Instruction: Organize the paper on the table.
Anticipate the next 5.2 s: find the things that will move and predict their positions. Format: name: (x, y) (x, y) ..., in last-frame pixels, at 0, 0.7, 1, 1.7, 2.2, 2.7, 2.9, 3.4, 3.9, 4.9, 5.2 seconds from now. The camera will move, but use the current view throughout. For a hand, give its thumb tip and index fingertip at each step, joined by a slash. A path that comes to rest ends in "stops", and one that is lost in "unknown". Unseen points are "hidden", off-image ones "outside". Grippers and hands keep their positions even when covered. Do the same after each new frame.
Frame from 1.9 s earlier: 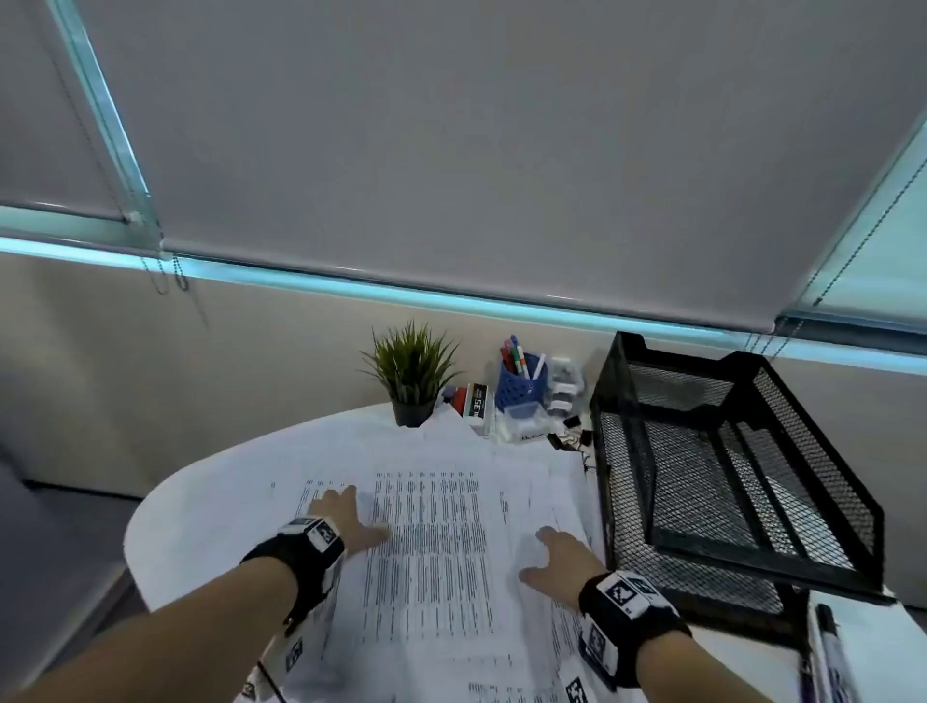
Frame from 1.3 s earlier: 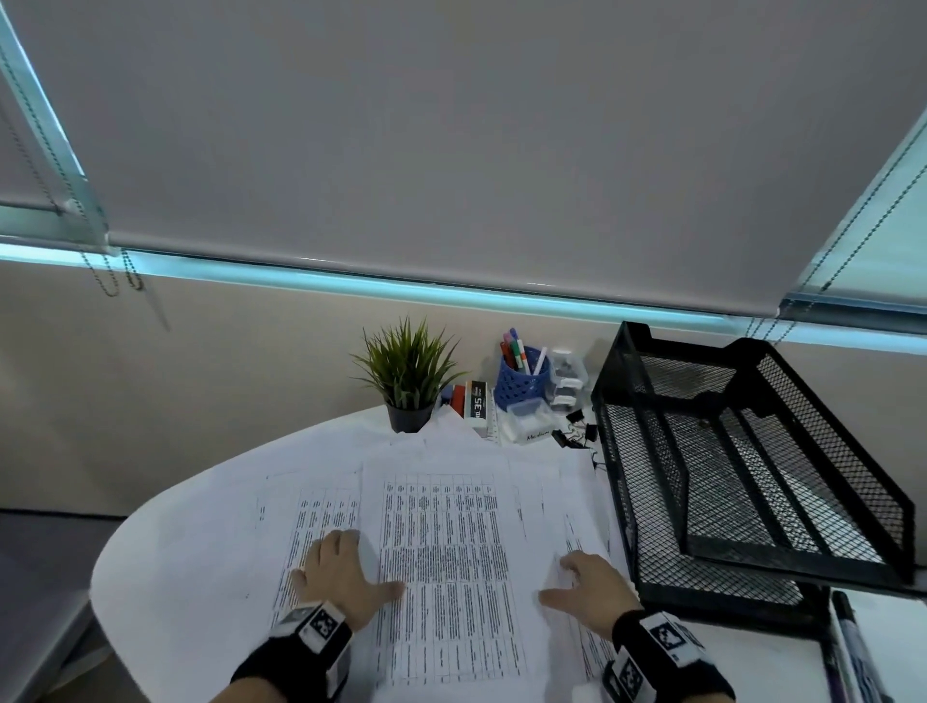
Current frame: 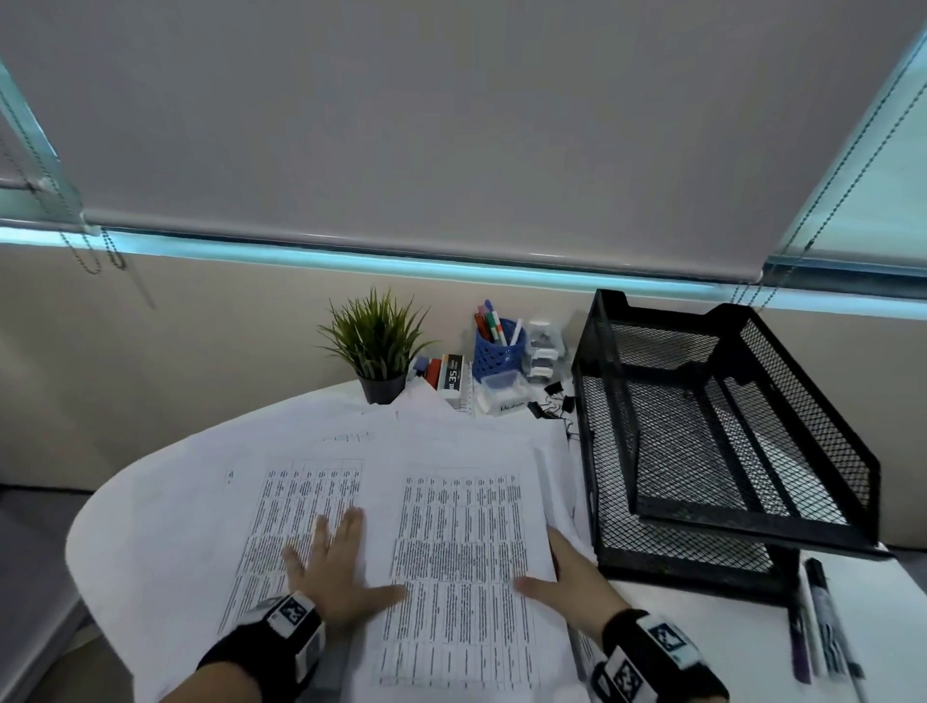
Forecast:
stack of printed papers: (456, 573) (460, 585) (470, 582) (459, 585) (451, 583) (436, 574) (443, 571) (455, 560) (478, 545) (472, 410) (476, 444)
left hand: (414, 591)/(359, 505) (396, 562)/(336, 517) (424, 558)/(366, 514) (381, 535)/(326, 508) (322, 553)/(261, 531) (335, 523)/(329, 534) (374, 541)/(344, 528) (401, 534)/(386, 508) (419, 547)/(408, 505) (424, 417)/(411, 390) (439, 440)/(420, 413)
right hand: (510, 579)/(521, 524) (536, 572)/(560, 577) (534, 583)/(539, 548) (520, 576)/(532, 571) (529, 581)/(536, 569) (502, 559)/(499, 539) (493, 554)/(507, 522) (513, 572)/(504, 533) (536, 556)/(529, 528) (526, 422)/(526, 429) (520, 440)/(532, 411)

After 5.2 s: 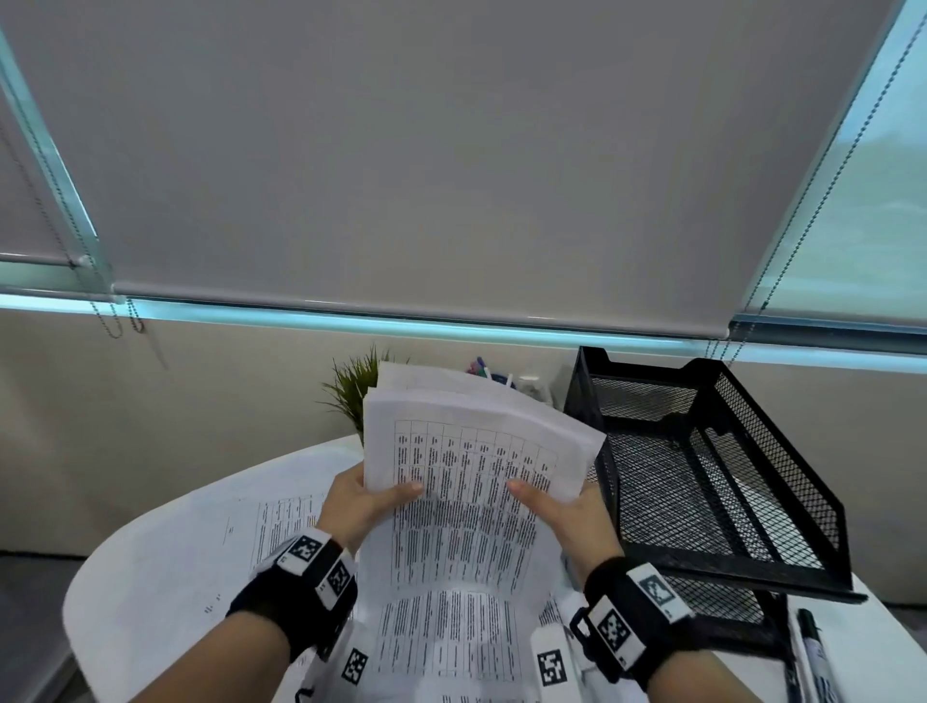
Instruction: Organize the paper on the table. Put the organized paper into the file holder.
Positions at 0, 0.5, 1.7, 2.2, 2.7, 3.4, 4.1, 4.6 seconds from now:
stack of printed papers: (466, 493) (468, 507) (465, 504) (470, 483) (513, 464) (670, 432) (683, 478) (673, 475)
left hand: (432, 489)/(415, 464) (438, 481)/(422, 455) (426, 499)/(414, 486) (425, 538)/(400, 540) (435, 578)/(447, 543) (597, 500)/(602, 466) (632, 529)/(628, 529) (530, 546)/(539, 540)
right hand: (505, 487)/(518, 461) (508, 480)/(517, 465) (499, 496)/(515, 474) (506, 527)/(515, 502) (563, 497)/(574, 465) (785, 531)/(762, 480) (799, 547)/(801, 529) (724, 496)/(728, 511)

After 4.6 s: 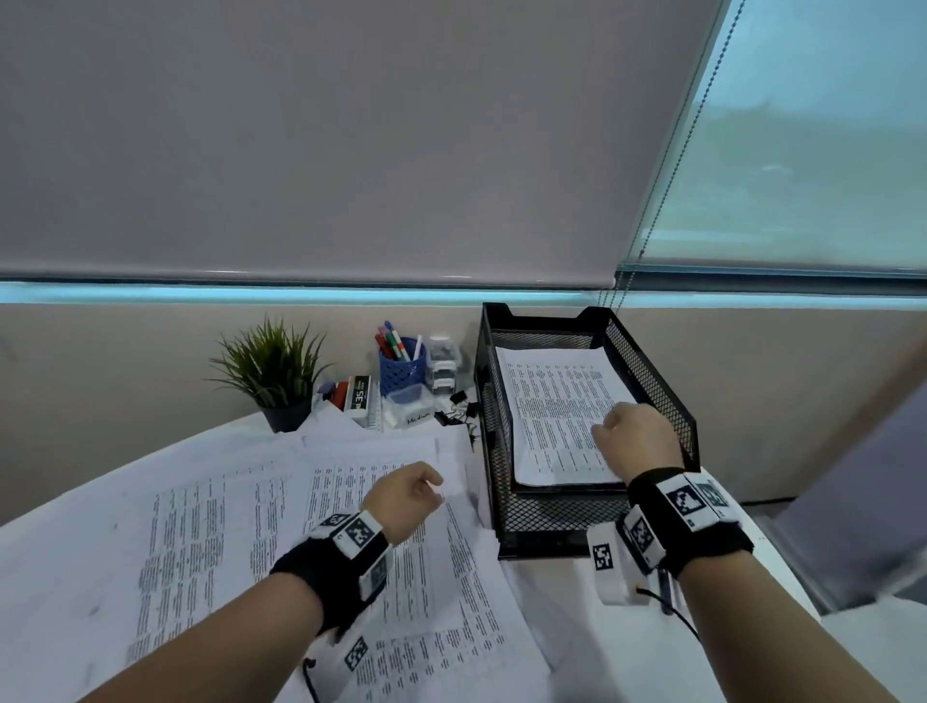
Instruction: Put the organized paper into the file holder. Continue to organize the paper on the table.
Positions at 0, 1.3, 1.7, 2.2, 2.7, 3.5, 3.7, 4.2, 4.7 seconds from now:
stack of printed papers: (565, 413) (585, 417) stops
stack of printed papers: (374, 539) (383, 564) (396, 584) (412, 590) (378, 596) (299, 594) (300, 595) (326, 585) (345, 590)
left hand: (436, 493)/(443, 486) (313, 568)/(307, 571) (304, 572)/(308, 566) (300, 593)/(296, 598) (284, 564)/(226, 556) (249, 582)/(229, 591) (243, 583)/(214, 585) (271, 583)/(245, 580) (255, 553)/(240, 562)
right hand: (602, 424)/(606, 437) (465, 556)/(468, 539) (479, 560)/(471, 567) (491, 559)/(487, 554) (444, 591)/(481, 555) (446, 578)/(467, 539) (455, 575)/(466, 547) (452, 540)/(447, 546) (457, 574)/(448, 552)

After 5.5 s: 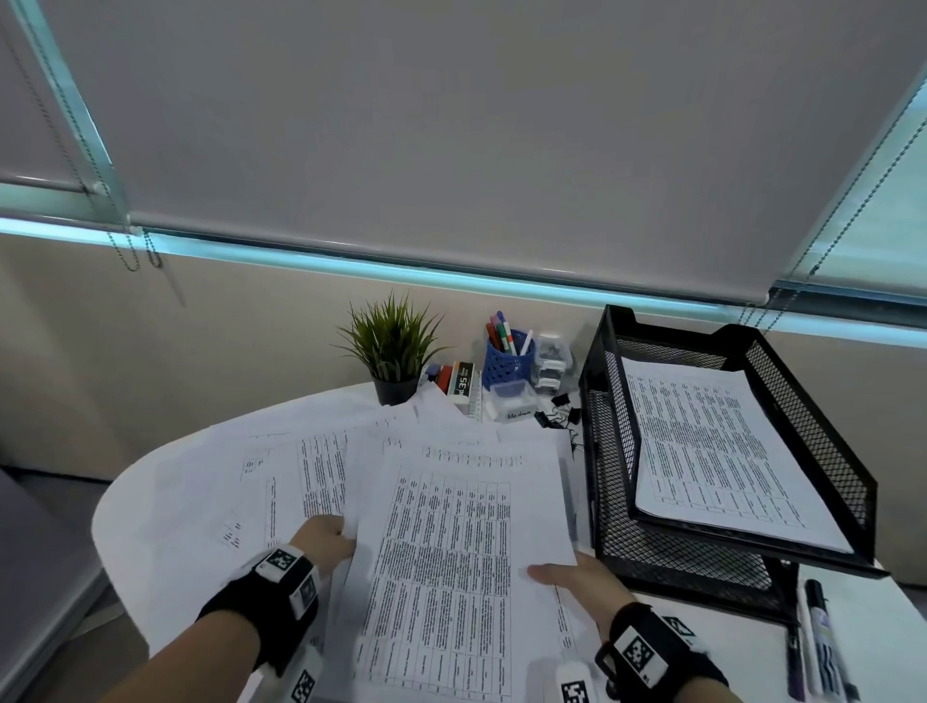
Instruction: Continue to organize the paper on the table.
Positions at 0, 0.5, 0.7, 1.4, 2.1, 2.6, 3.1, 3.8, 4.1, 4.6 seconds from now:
stack of printed papers: (446, 573) (466, 560) (473, 554) (454, 564) (455, 549) (457, 413) (469, 445) (479, 447) stops
left hand: (350, 546)/(351, 554) (324, 510)/(278, 499) (337, 502)/(300, 510) (362, 477)/(337, 499) (403, 539)/(395, 503) (396, 422)/(393, 384) (427, 421)/(413, 390) (444, 416)/(431, 383) (441, 415)/(434, 385) (445, 427)/(439, 399)
right hand: (528, 575)/(526, 555) (557, 588)/(553, 559) (561, 592)/(556, 563) (543, 608)/(536, 571) (509, 569)/(511, 541) (520, 453)/(538, 414) (525, 431)/(544, 401) (528, 416)/(546, 392) (532, 415)/(544, 388) (576, 342)/(566, 389)

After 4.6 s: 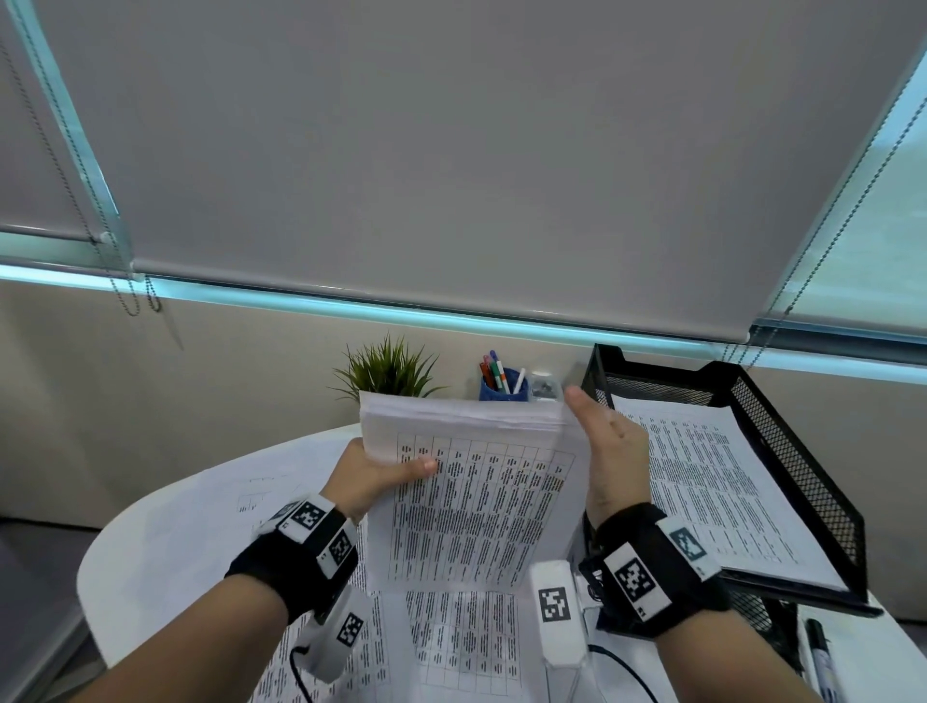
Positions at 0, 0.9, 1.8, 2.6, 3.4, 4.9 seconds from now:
stack of printed papers: (475, 493) (476, 493) (470, 530) (410, 620) (382, 607) (319, 572)
left hand: (443, 472)/(436, 443) (445, 495)/(431, 475) (352, 544)/(356, 551) (233, 610)/(215, 583) (292, 585)/(276, 587) (267, 577)/(241, 584)
right hand: (567, 388)/(558, 432) (507, 493)/(529, 474) (521, 526)/(524, 501) (442, 618)/(482, 599) (448, 613)/(452, 584) (566, 505)/(569, 502)

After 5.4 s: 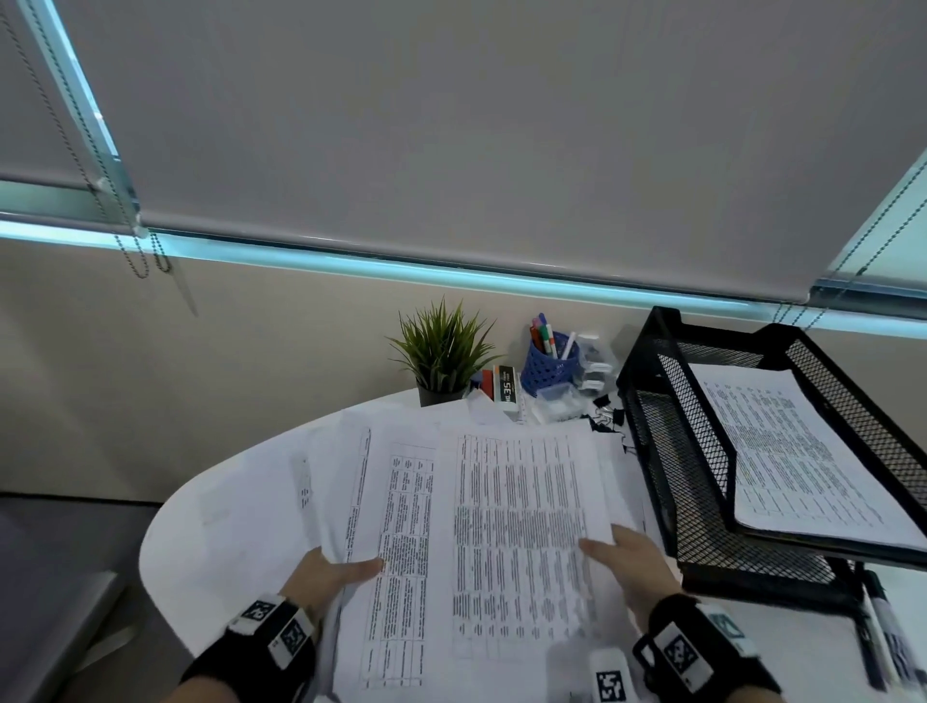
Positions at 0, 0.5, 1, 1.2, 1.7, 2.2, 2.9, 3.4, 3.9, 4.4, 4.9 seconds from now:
stack of printed papers: (463, 558) (491, 553) (500, 556) (509, 516) (510, 464) (520, 470) (531, 466) (529, 464) (520, 462) (526, 452) (554, 429)
left hand: (384, 569)/(362, 585) (413, 515)/(410, 523) (453, 552)/(438, 541) (444, 538)/(435, 506) (457, 482)/(447, 448) (469, 482)/(460, 441) (488, 444)/(486, 422) (485, 460)/(478, 435) (481, 461)/(474, 440) (484, 477)/(477, 463) (487, 475)/(490, 467)
right hand: (577, 541)/(576, 532) (545, 585)/(543, 556) (538, 599)/(533, 555) (544, 558)/(546, 516) (551, 491)/(571, 458) (592, 480)/(581, 448) (598, 447)/(593, 416) (610, 439)/(599, 416) (604, 430)/(595, 415) (567, 469)/(581, 455) (618, 490)/(626, 443)

